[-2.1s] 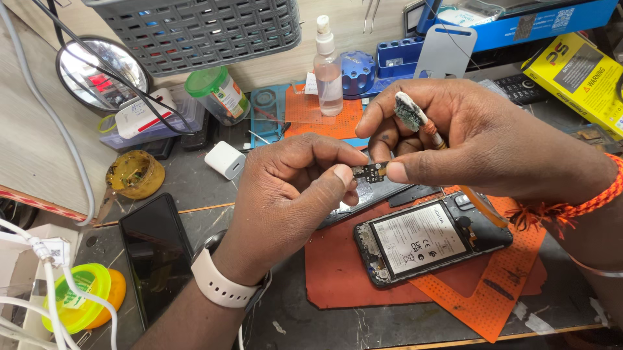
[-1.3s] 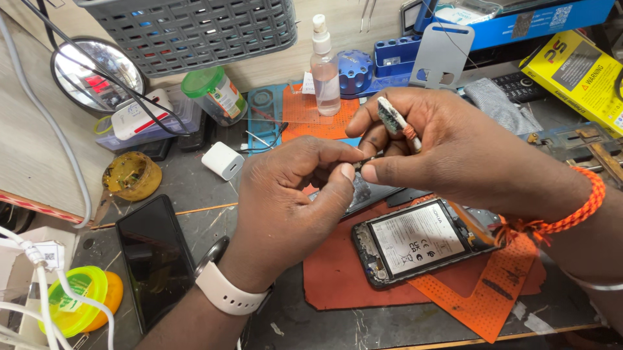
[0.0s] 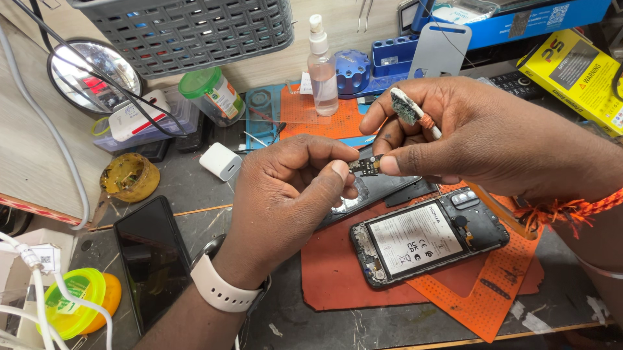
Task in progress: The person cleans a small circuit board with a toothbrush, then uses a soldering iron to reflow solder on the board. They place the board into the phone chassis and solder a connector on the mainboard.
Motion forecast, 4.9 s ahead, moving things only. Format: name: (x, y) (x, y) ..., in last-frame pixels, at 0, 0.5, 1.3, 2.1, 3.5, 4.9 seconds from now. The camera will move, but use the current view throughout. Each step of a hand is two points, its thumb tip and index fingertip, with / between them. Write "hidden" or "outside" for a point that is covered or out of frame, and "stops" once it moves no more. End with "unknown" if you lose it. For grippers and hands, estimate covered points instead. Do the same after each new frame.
small black circuit board: (365, 166) (367, 168) (369, 171) (370, 174) (366, 182) (336, 164)
white and orange toothbrush: (450, 151) (452, 151) (453, 153) (452, 151) (461, 155) (400, 123)
left hand: (341, 169)/(353, 159) (342, 172)/(354, 161) (341, 173)/(356, 162) (349, 185)/(361, 170) (371, 208)/(355, 160) (349, 183)/(339, 153)
right hand: (382, 165)/(377, 141) (384, 167)/(377, 138) (387, 173)/(378, 138) (384, 163)/(377, 133) (423, 77)/(405, 113) (372, 163)/(348, 162)

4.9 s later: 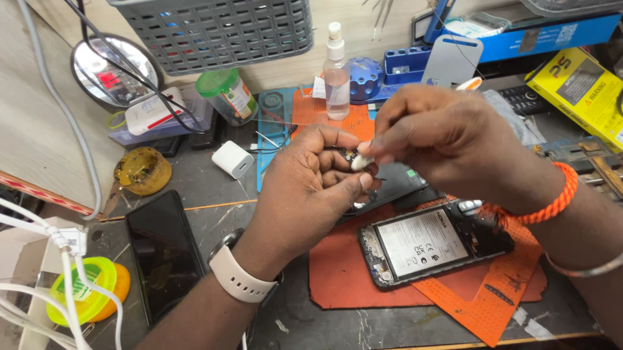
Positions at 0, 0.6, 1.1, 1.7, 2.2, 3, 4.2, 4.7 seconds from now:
small black circuit board: (354, 158) (363, 168) (365, 164) (360, 163) (354, 160) (353, 163) (406, 207) (408, 211)
white and orange toothbrush: (419, 122) (420, 115) (450, 114) (451, 111) (418, 125) (421, 123) (464, 110) (463, 113)
left hand: (366, 176)/(357, 148) (368, 181)/(363, 153) (373, 185)/(366, 147) (366, 180)/(362, 145) (366, 178)/(360, 149) (367, 179)/(359, 146) (416, 230)/(404, 192) (414, 236)/(411, 196)
right hand: (389, 158)/(368, 156) (397, 157)/(375, 158) (418, 133)/(400, 128) (413, 127)/(395, 124) (395, 156)/(374, 156) (396, 149)/(378, 147) (388, 150)/(381, 145) (390, 153)/(381, 143)

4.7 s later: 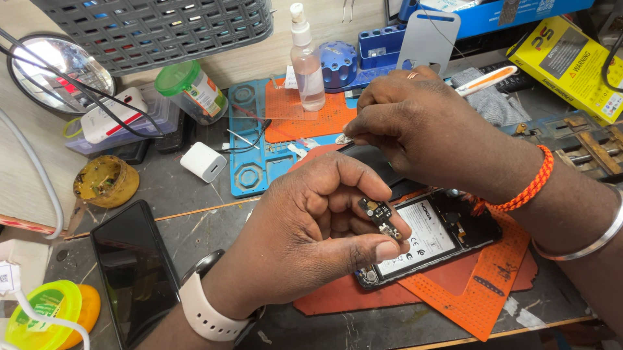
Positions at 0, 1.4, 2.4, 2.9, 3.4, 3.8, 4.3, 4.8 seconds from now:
small black circuit board: (381, 218) (323, 285) stops
white and orange toothbrush: (438, 100) (429, 134) (434, 135) stops
left hand: (388, 246)/(385, 199) (325, 282)/(331, 264) (299, 215)/(295, 206) (311, 214)/(305, 204) (305, 210)/(296, 204) (302, 212)/(295, 204) (305, 210)/(303, 202) (301, 202)/(308, 200)
right hand: (366, 147)/(354, 137) (369, 141)/(363, 136) (343, 198)/(334, 170) (324, 206)/(303, 189) (335, 205)/(327, 176) (340, 205)/(317, 176) (338, 204)/(313, 180) (333, 218)/(307, 183)

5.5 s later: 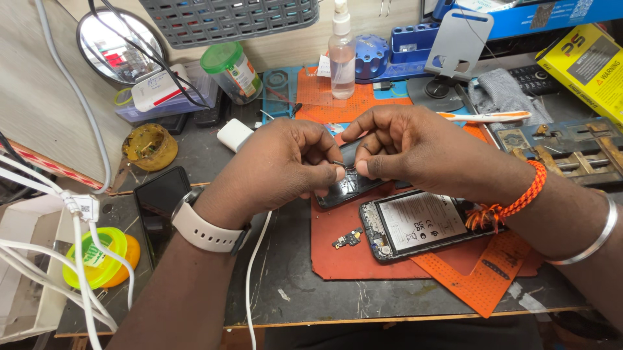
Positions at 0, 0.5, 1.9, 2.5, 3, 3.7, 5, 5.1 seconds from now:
grey soldering iron: hidden hidden outside hidden hidden (609, 238) (467, 269) (466, 268)
thin solder wire: (349, 170) hidden hidden hidden hidden hidden (339, 259) (339, 259)
left hand: (342, 176)/(336, 174) (332, 174)/(332, 177) (336, 133)/(330, 130) (335, 138)/(331, 130) (331, 124)/(332, 119) (312, 254)/(313, 241) (327, 257)/(324, 249) (327, 258)/(325, 250)
right hand: (356, 167)/(340, 146) (366, 147)/(368, 116) outside unknown

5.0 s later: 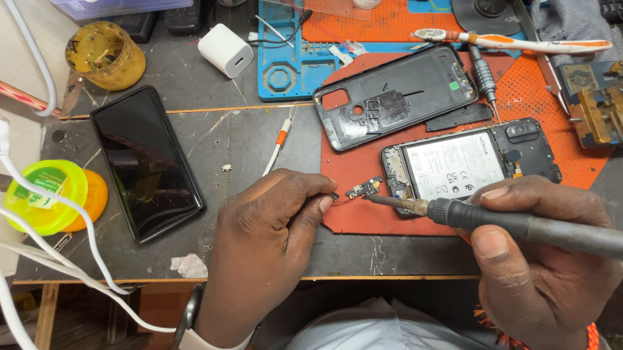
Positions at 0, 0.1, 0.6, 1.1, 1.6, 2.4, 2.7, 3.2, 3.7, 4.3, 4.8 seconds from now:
grey soldering iron: (496, 221) (497, 220) (504, 222) (507, 219) (500, 222) (499, 233) (498, 238) (501, 241) stops
thin solder wire: (342, 202) (342, 202) (354, 208) (352, 201) stops
left hand: (327, 199)/(325, 190) (328, 200)/(326, 190) (335, 208)/(335, 198) (338, 199)/(338, 188) stops
right hand: (490, 221)/(515, 193) (495, 220)/(520, 195) (519, 221)/(526, 207) (501, 205)/(516, 193) (486, 209)/(510, 198) (478, 218)/(507, 204) (474, 223)/(506, 208) (478, 226)/(513, 210) (477, 227)/(507, 211) (474, 228)/(509, 209) (475, 231)/(507, 215)

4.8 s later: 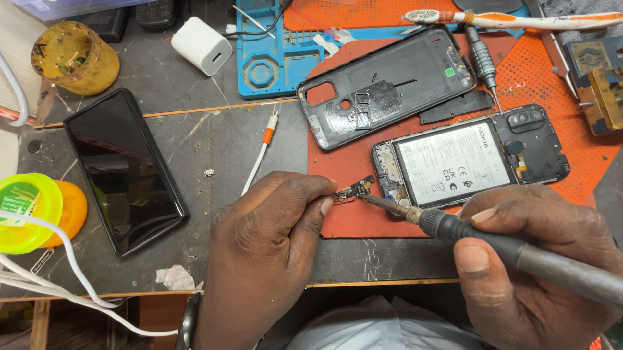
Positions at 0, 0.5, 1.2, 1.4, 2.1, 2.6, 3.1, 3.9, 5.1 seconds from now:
right hand: (468, 229)/(501, 211) (465, 237)/(503, 216) (473, 224)/(505, 209) (465, 231)/(496, 213) (486, 232)/(509, 205) (478, 229)/(502, 210) (465, 224)/(489, 211) (458, 215)/(481, 215) (445, 216)/(463, 218)

